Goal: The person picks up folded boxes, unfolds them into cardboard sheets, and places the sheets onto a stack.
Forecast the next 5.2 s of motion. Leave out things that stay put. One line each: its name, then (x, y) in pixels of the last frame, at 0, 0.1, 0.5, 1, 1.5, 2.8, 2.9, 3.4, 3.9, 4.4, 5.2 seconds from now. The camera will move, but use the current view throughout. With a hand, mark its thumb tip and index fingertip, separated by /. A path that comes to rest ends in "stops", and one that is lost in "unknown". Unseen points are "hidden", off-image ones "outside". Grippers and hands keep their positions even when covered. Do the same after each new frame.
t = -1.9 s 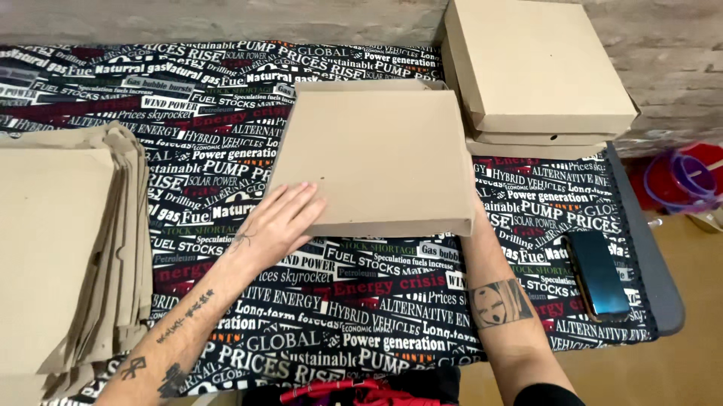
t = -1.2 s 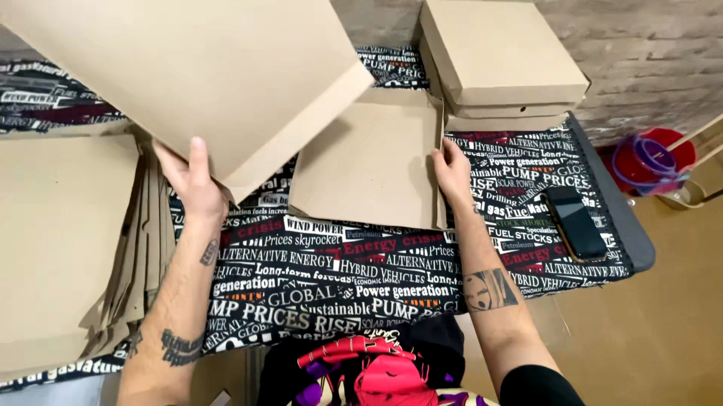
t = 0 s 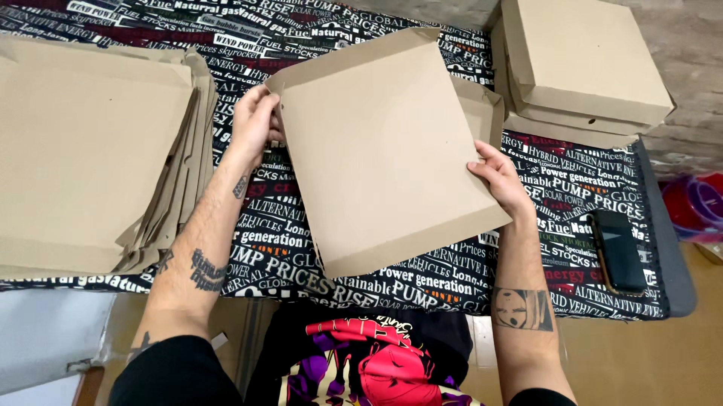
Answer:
brown cardboard box lid: (378, 152) (376, 158) (391, 170) (387, 171) (396, 123) (121, 152) stops
brown cardboard box base: (480, 111) (480, 111) (480, 111) (480, 111) hidden (419, 138) (417, 138) (420, 138) (417, 141) (385, 159) (363, 174)
left hand: (272, 95)/(275, 91) (264, 97)/(270, 108) (287, 123)/(293, 110) (264, 92)/(279, 110) (309, 114)/(307, 96) (214, 190)/(200, 180) (292, 198)/(293, 188) (338, 178)/(341, 172) (336, 194)/(333, 189) (303, 162)/(287, 153) (281, 150)/(295, 134)
right hand: (469, 164)/(464, 137) (470, 165)/(463, 138) (481, 164)/(474, 143) (486, 165)/(477, 141) (492, 151)/(486, 126) (489, 163)/(501, 153) (488, 166)/(493, 156) (489, 163)/(491, 153) (489, 168)/(491, 158) (481, 157)/(489, 154) (481, 163)/(478, 162)

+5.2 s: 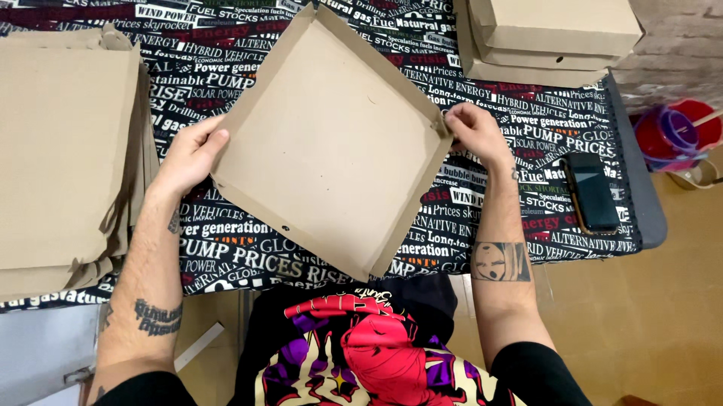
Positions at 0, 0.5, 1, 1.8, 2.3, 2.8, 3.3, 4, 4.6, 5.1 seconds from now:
brown cardboard box base: (330, 144) (333, 159) (177, 60) (23, 133) stops
brown cardboard box lid: (559, 16) (559, 16) (559, 16) (559, 16) (559, 16) outside outside (365, 75) outside outside
brown cardboard box base: hidden hidden hidden hidden hidden hidden hidden (413, 161) (344, 116) (340, 166)
left hand: (228, 131)/(240, 111) (226, 152)/(239, 132) (49, 156)/outside (42, 209)/outside (475, 62)/(490, 32) (497, 6)/outside (373, 64)/(417, 22) (263, 156)/(276, 124) (101, 48)/(123, 44) (211, 75)/(217, 55)
right hand: (448, 118)/(444, 117) (464, 125)/(454, 105) (461, 105)/(463, 95) (457, 112)/(458, 102) (443, 106)/(438, 107) (433, 110)/(433, 113) (448, 94)/(444, 88) (454, 88)/(457, 73) (447, 96)/(437, 113) (439, 94)/(432, 78)

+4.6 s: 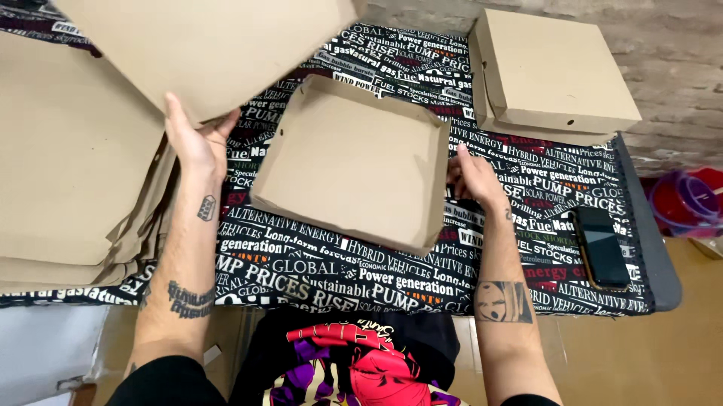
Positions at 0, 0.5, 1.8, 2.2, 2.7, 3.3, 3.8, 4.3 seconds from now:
brown cardboard box lid: (209, 28) (346, 60) (387, 78) (389, 71) (364, 78) (6, 97) (6, 152) (83, 151)
brown cardboard box base: (356, 161) (345, 205) (345, 205) (345, 205) (345, 205) (345, 205) (335, 171) (349, 158)
left hand: (162, 91)/(179, 87) (247, 117)/(254, 101) (290, 169)/(279, 99) (305, 163)/(285, 104) (286, 135)/(288, 128) (42, 186)/outside (109, 226)/(58, 242) (282, 217)/(281, 206)
right hand: (454, 150)/(445, 164) (446, 148)/(442, 134) (456, 172)/(450, 134) (460, 158)/(462, 134) (453, 172)/(471, 115) (449, 153)/(452, 136) (427, 169)/(438, 153) (451, 152)/(454, 141)

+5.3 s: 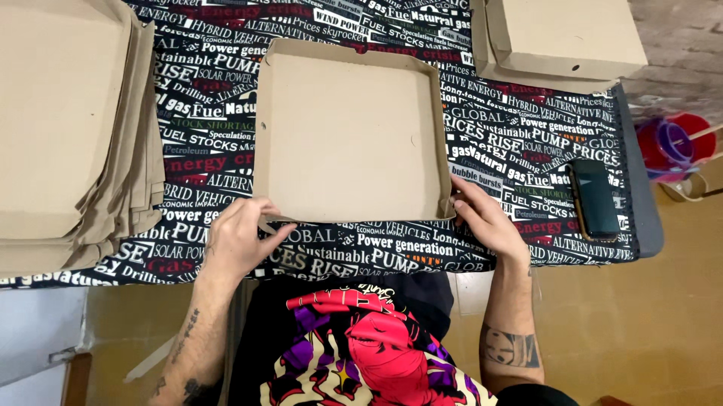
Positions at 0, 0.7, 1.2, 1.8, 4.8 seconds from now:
brown cardboard box base: (350, 135) (364, 174) (364, 184) (349, 165) (12, 89)
closed brown cardboard box with finger hole: (567, 25) (567, 25) (567, 25) (567, 25) (450, 32)
left hand: (289, 224)/(272, 212) (320, 276)/(309, 265) (254, 119)/(251, 115) (204, 101)/(207, 89) (99, 196)/(59, 172)
right hand: (460, 205)/(453, 177) (470, 216)/(460, 182) (480, 229)/(470, 187) (496, 237)/(511, 181) (446, 125)/(445, 105)

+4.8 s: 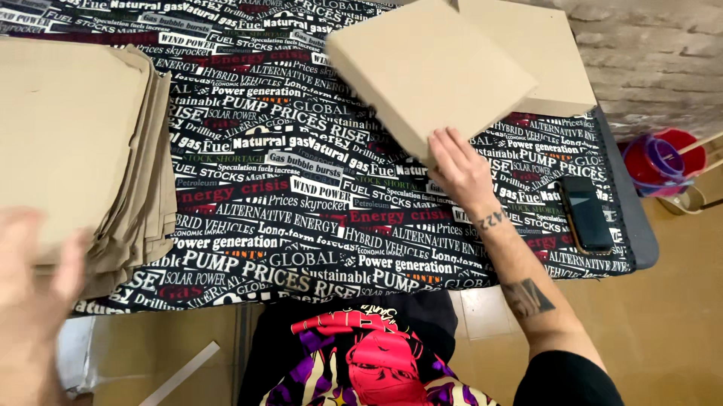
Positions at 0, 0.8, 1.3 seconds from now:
closed brown cardboard box with finger hole: (432, 77) (343, 151) (330, 125)
left hand: (115, 237)/(80, 216) (288, 234)/(292, 195) (214, 180)/(239, 152)
right hand: (436, 157)/(433, 138) (416, 235)/(463, 176) (416, 234)/(475, 187)

